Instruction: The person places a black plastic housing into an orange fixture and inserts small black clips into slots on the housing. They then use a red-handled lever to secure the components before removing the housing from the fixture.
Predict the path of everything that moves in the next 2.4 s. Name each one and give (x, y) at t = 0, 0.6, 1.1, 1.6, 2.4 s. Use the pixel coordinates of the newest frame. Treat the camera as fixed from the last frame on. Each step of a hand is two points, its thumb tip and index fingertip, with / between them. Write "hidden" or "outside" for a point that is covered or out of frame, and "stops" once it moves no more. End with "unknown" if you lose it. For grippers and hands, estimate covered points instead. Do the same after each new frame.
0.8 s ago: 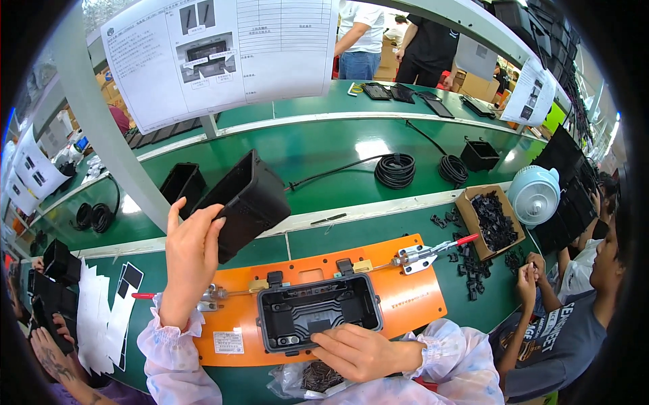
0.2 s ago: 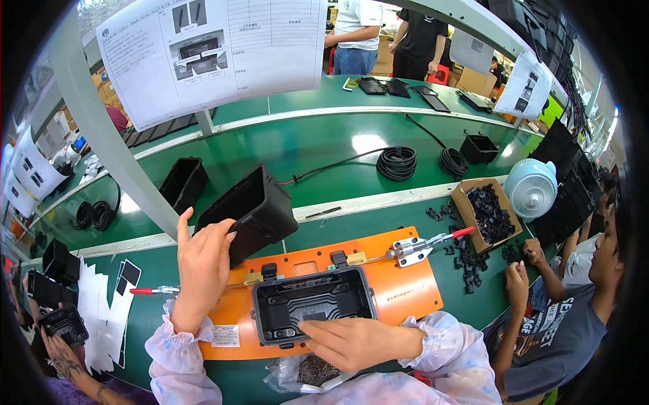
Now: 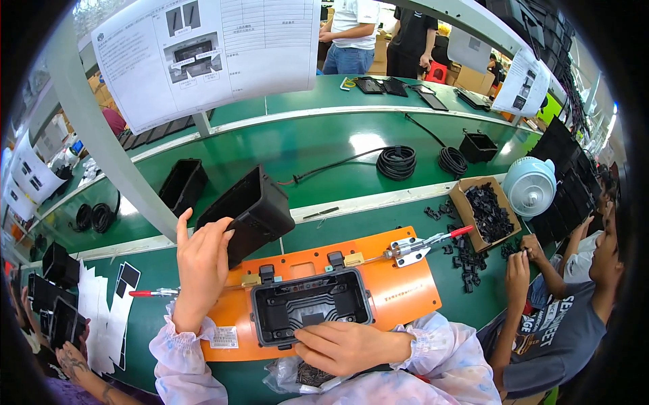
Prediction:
black plastic housing: (249, 214) (251, 216) (243, 219) (234, 218) (308, 298)
black plastic housing: (311, 307) (311, 307) (312, 304) (330, 285) (301, 177)
left hand: (224, 233)/(227, 220) (231, 233)/(234, 221) (231, 231)/(235, 219) (222, 234)/(223, 222) (317, 343)/(325, 318)
right hand: (317, 357)/(306, 344) (330, 385)/(315, 373) (329, 342)/(324, 326) (373, 326)/(356, 308) (310, 185)/(314, 180)

